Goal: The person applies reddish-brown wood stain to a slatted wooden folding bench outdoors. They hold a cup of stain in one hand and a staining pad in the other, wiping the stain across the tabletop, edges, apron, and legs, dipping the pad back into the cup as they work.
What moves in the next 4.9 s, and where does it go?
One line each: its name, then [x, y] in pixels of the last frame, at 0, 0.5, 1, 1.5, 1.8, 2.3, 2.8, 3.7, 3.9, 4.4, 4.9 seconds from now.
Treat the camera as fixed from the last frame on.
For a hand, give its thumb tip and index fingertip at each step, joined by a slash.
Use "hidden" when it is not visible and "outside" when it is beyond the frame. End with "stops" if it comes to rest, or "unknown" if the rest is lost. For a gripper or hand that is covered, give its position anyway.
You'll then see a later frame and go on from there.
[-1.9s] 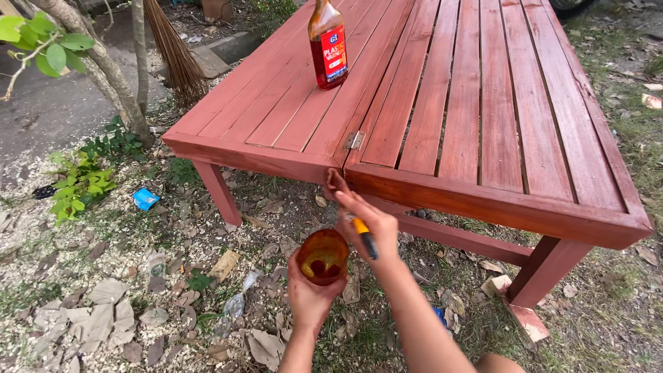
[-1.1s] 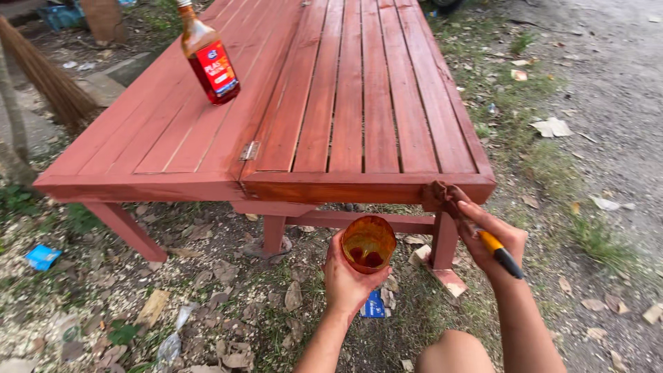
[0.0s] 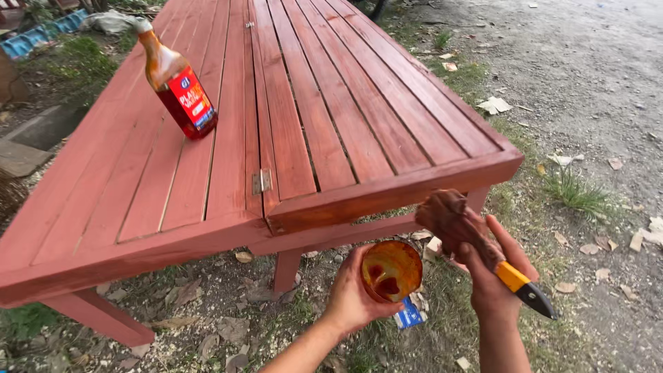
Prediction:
amber plastic stain cup: [391, 271] [346, 286] [318, 293] [275, 288] [290, 284] [288, 290] [284, 293] [280, 299] [282, 294] [295, 290] [305, 285]
cloth-wrapped brush pad with yellow and black handle: [480, 249] [394, 286] [341, 299] [310, 283] [341, 261] [302, 265] [291, 264] [302, 269] [328, 261] [368, 267] [407, 245]
left hand: [403, 307]/[376, 248] [358, 314]/[334, 257] [330, 316]/[299, 266] [303, 308]/[270, 271] [313, 309]/[278, 270] [311, 310]/[276, 270] [308, 314]/[272, 273] [303, 320]/[266, 281] [305, 319]/[268, 281] [314, 317]/[278, 274] [327, 313]/[290, 270]
right hand: [466, 248]/[492, 219] [383, 302]/[367, 265] [337, 314]/[314, 283] [314, 293]/[293, 289] [345, 269]/[324, 268] [315, 266]/[291, 271] [305, 267]/[281, 271] [313, 275]/[291, 277] [335, 267]/[314, 269] [373, 270]/[350, 271] [410, 249]/[388, 249]

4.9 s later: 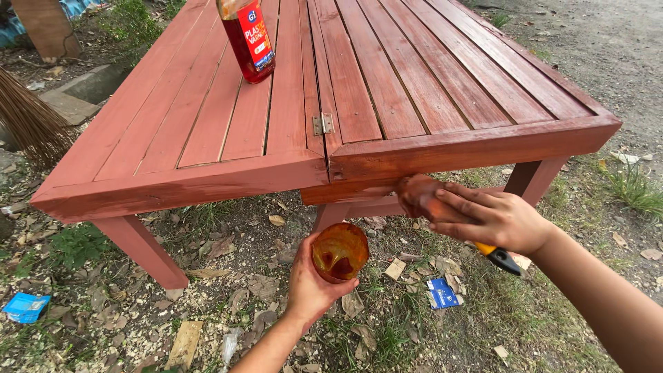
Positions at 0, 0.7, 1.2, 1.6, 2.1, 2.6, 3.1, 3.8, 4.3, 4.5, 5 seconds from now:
amber plastic stain cup: [339, 252] [331, 262] [339, 255] [336, 262] [347, 264] [347, 272] [342, 268] [336, 267] [354, 263] [349, 265] [339, 271]
cloth-wrapped brush pad with yellow and black handle: [454, 221] [334, 225] [463, 226] [429, 233] [400, 230] [349, 234] [368, 235] [416, 231] [450, 216] [464, 229] [328, 230]
left hand: [358, 283]/[324, 235] [350, 287]/[316, 240] [359, 285]/[322, 238] [355, 291]/[321, 243] [363, 293]/[333, 246] [366, 296]/[335, 249] [360, 296]/[327, 248] [354, 297]/[321, 249] [370, 294]/[335, 244] [366, 295]/[334, 246] [360, 295]/[329, 245]
right hand: [457, 226]/[433, 223] [349, 231]/[321, 229] [457, 237]/[438, 227] [431, 240]/[408, 232] [401, 242]/[380, 236] [362, 245]/[338, 242] [376, 243]/[356, 240] [420, 238]/[400, 237] [454, 228]/[430, 223] [462, 235]/[438, 230] [338, 236]/[312, 231]

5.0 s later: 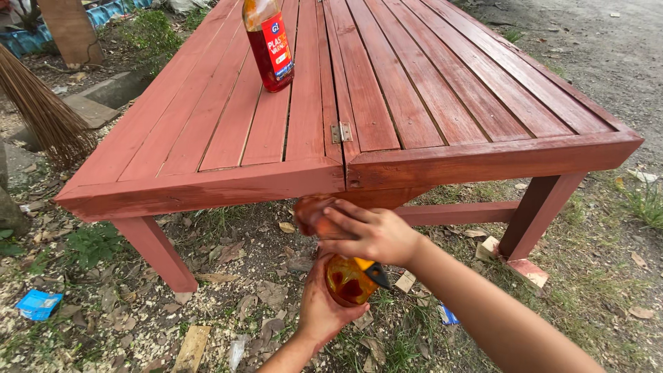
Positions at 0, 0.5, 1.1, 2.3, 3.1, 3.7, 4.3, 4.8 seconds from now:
amber plastic stain cup: [349, 281] [352, 271] [375, 267] [387, 264] [381, 264] [390, 274] [382, 267] [392, 260]
cloth-wrapped brush pad with yellow and black handle: [340, 238] [445, 234] [492, 219] [414, 274] [420, 269] [439, 268] [451, 253] [492, 199]
left hand: [369, 306]/[339, 254] [370, 302]/[338, 252] [390, 302]/[359, 246] [396, 290]/[375, 232] [389, 290]/[369, 233] [395, 299]/[378, 244] [392, 295]/[370, 239] [403, 292]/[372, 237]
right hand: [350, 245]/[324, 239] [441, 243]/[420, 235] [473, 229]/[469, 199] [417, 292]/[389, 259] [416, 285]/[400, 256] [433, 290]/[411, 262] [443, 272]/[425, 242] [487, 203]/[482, 181]

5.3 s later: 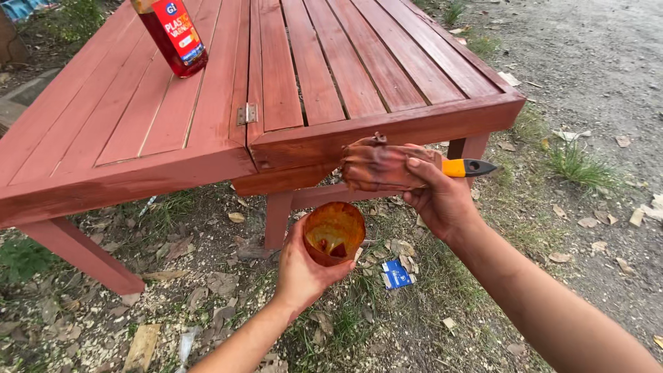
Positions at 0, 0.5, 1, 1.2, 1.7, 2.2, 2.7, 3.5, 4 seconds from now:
amber plastic stain cup: [334, 233] [359, 208] [405, 217] [380, 232] [364, 236] [359, 240] [366, 231] [374, 226] [374, 224]
cloth-wrapped brush pad with yellow and black handle: [412, 167] [466, 102] [521, 196] [475, 199] [460, 200] [464, 195] [461, 217] [459, 203] [454, 187]
left hand: [353, 265]/[315, 215] [380, 241]/[348, 192] [426, 242]/[393, 201] [404, 250]/[374, 218] [387, 251]/[354, 225] [381, 255]/[350, 230] [388, 248]/[358, 220] [398, 242]/[364, 214] [399, 239]/[364, 212]
right hand: [413, 161]/[406, 148] [481, 100]/[474, 84] [539, 191]/[543, 179] [483, 195]/[492, 189] [465, 194]/[473, 186] [467, 191]/[477, 185] [467, 203]/[476, 198] [461, 194]/[474, 191] [452, 179]/[470, 172]

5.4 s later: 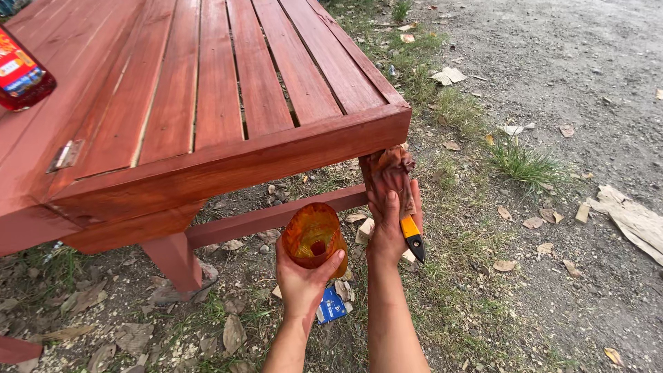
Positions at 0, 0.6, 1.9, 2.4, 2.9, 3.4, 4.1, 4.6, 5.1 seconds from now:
amber plastic stain cup: [313, 237] [324, 244] [325, 259] [326, 259] [325, 257] [318, 247] [293, 248] [291, 246] [296, 243]
cloth-wrapped brush pad with yellow and black handle: [399, 201] [398, 253] [402, 250] [416, 226] [412, 220] [406, 230] [396, 230] [384, 229] [382, 212]
left hand: [341, 253]/[303, 226] [348, 260]/[316, 234] [349, 277]/[315, 250] [351, 278]/[318, 250] [350, 273]/[316, 245] [344, 263]/[309, 236] [320, 262]/[282, 237] [319, 261]/[280, 235] [322, 257]/[285, 232]
right hand: [394, 194]/[413, 180] [394, 241]/[408, 231] [399, 234]/[410, 223] [404, 216]/[417, 200] [402, 210]/[414, 194] [396, 217]/[408, 206] [388, 217]/[403, 206] [376, 212]/[390, 198] [373, 205]/[387, 188]

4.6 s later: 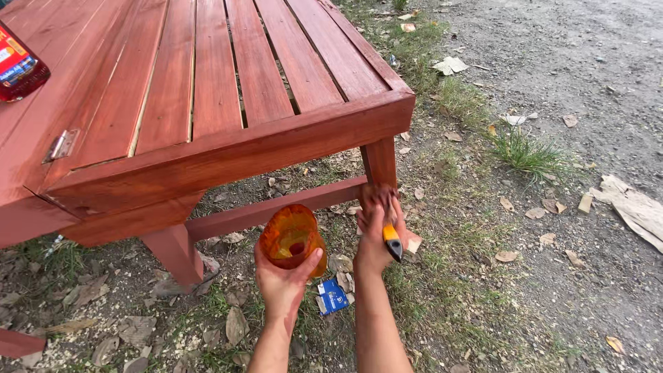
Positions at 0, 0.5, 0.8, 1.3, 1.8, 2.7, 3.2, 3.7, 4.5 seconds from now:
amber plastic stain cup: [292, 238] [297, 236] [308, 235] [335, 241] [326, 246] [327, 244] [335, 266] [336, 280] [309, 277]
cloth-wrapped brush pad with yellow and black handle: [385, 221] [383, 204] [391, 220] [453, 206] [370, 242] [366, 244] [457, 256] [417, 263] [377, 201]
left hand: [320, 253]/[281, 227] [323, 250]/[286, 224] [336, 251]/[297, 222] [353, 265]/[313, 224] [344, 263]/[306, 227] [343, 261]/[306, 226] [354, 290]/[315, 254] [361, 300]/[320, 268] [335, 297]/[292, 267]
right hand: [377, 203]/[391, 190] [374, 196]/[388, 179] [382, 212]/[393, 197] [429, 213]/[434, 187] [356, 259]/[351, 230] [353, 261]/[346, 228] [452, 255]/[459, 234] [419, 252]/[431, 246] [370, 194]/[397, 175]

